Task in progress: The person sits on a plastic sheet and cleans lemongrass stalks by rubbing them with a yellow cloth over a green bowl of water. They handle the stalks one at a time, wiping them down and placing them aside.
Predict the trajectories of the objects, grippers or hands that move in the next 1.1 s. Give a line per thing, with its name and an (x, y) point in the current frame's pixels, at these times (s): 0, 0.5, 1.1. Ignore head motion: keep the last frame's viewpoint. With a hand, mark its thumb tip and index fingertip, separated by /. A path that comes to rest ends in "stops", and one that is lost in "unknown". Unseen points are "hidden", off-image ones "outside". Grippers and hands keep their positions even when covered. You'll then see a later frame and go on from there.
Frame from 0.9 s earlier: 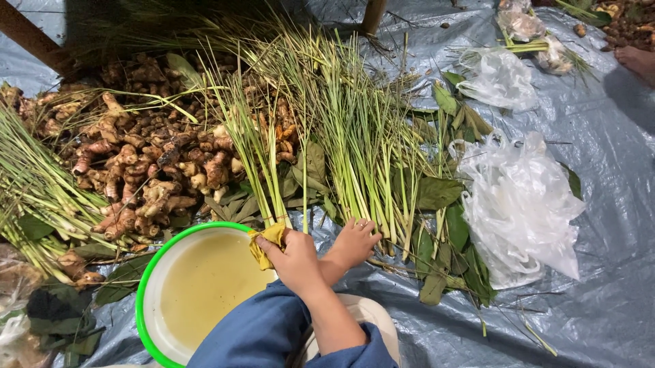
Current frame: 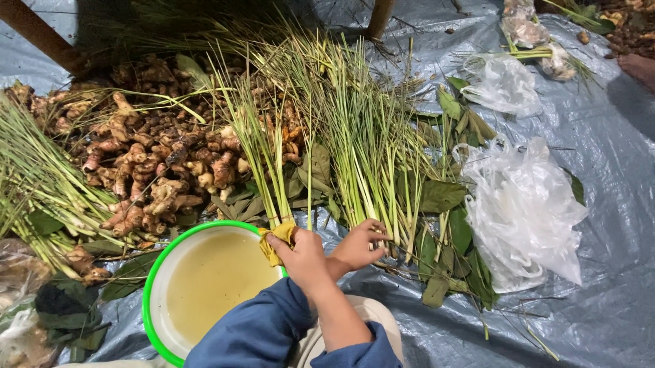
yellow cloth: (276, 241) (266, 254) (249, 289)
lemongrass stalk: (362, 179) (348, 193) (236, 208)
left hand: (387, 250)/(390, 238) (269, 251)/(294, 256) (252, 294)/(251, 263)
right hand: (268, 235)/(276, 246) (262, 250)/(264, 255) (272, 270)/(249, 277)

